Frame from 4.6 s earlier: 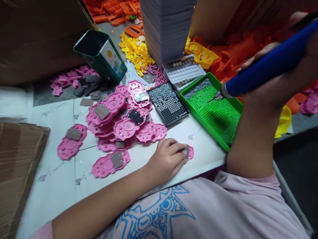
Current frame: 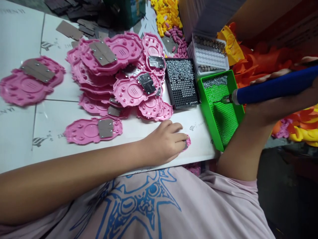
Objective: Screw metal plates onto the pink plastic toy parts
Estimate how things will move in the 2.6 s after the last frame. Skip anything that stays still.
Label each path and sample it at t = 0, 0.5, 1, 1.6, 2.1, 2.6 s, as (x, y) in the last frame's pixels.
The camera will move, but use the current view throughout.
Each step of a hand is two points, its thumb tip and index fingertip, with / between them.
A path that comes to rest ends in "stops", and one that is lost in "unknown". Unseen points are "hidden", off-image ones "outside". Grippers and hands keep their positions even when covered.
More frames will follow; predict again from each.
blue electric screwdriver: (274, 88) (260, 114) (240, 152) (226, 163) (260, 118) (282, 88)
pink plastic toy part: (186, 142) (178, 151) (177, 156) (177, 157) stops
grey metal plate: (185, 142) (182, 146) (183, 146) (182, 148) stops
left hand: (181, 149)/(182, 147) (181, 149)/(182, 142) (183, 148)/(181, 142) (181, 152)/(182, 141) stops

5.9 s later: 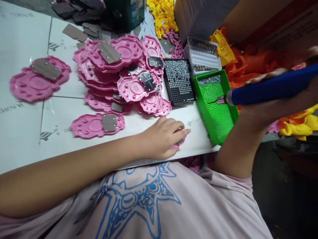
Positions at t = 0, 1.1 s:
left hand: (179, 148)/(188, 132) (178, 150)/(182, 130)

